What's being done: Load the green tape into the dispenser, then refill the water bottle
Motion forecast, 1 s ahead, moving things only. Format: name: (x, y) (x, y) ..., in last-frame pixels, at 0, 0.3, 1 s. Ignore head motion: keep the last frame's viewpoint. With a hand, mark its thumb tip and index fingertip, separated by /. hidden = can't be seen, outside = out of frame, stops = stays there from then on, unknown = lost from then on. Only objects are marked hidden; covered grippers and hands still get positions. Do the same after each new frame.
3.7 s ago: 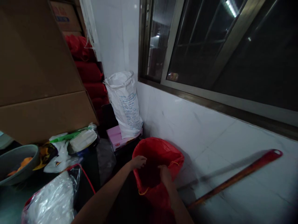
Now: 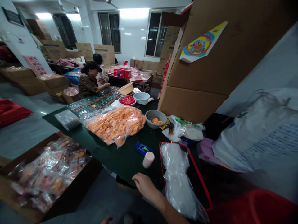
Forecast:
right hand: (136, 180)/(131, 181) (112, 185)/(107, 187) outside

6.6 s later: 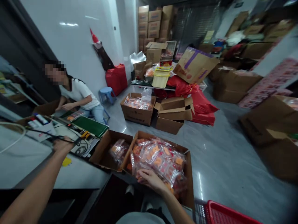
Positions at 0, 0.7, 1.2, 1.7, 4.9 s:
green tape roll: hidden hidden (186, 173) hidden outside
stack of green tape rolls: hidden (147, 179) (198, 208) (154, 184) hidden
left hand: (79, 139)/(73, 138) (147, 184)/(154, 168) (179, 167)/(182, 162) (157, 205)/(156, 171) unknown
right hand: (140, 171)/(137, 174) (139, 195)/(144, 159) (215, 215)/(182, 177) (162, 163)/(146, 165) outside/(297, 145)

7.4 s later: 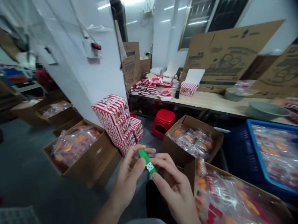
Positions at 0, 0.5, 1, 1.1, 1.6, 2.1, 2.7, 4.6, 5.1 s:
green tape roll: (148, 162) (165, 93) (166, 78) (167, 75) (160, 69) (172, 66) (176, 66) hidden hidden
left hand: (142, 158)/(145, 148) (162, 89)/(164, 90) (166, 73)/(170, 76) (166, 72)/(170, 73) (161, 71)/(162, 68) (172, 69)/(173, 63) (175, 69)/(178, 63) unknown
right hand: (153, 171)/(148, 162) (167, 96)/(166, 91) (166, 80)/(167, 77) (166, 77)/(167, 75) (161, 70)/(162, 67) (174, 66)/(173, 65) (177, 65)/(177, 65) unknown

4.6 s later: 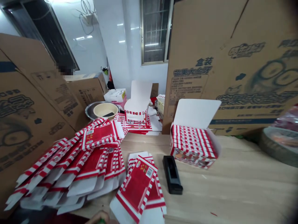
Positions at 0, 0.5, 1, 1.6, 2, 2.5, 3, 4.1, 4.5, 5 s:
green tape roll: hidden hidden (127, 176) (140, 197) (148, 180) (138, 154) (148, 171) (203, 207) (188, 193) (188, 182)

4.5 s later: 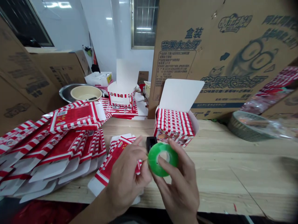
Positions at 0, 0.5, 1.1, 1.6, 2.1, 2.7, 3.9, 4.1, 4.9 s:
green tape roll: (162, 159) (165, 151) (158, 151) (148, 173) (158, 183) (181, 155) (158, 161) (156, 160) (165, 147)
black tape dispenser spool: (152, 145) (152, 145) (152, 145) (152, 145) (153, 147) (157, 141) (156, 171) (154, 169) (165, 148)
left hand: (141, 157)/(148, 158) (148, 153)/(156, 151) (145, 150)/(149, 146) (143, 171)/(150, 174) (157, 152)/(158, 151) (158, 142)/(162, 138) (157, 177)/(162, 151) (154, 170)/(158, 153) (144, 143)/(145, 133)
right hand: (157, 169)/(156, 160) (158, 160)/(159, 150) (151, 161)/(153, 155) (148, 181)/(146, 162) (162, 176)/(160, 179) (193, 156)/(193, 156) (173, 165)/(174, 165) (171, 165)/(173, 165) (171, 148)/(170, 149)

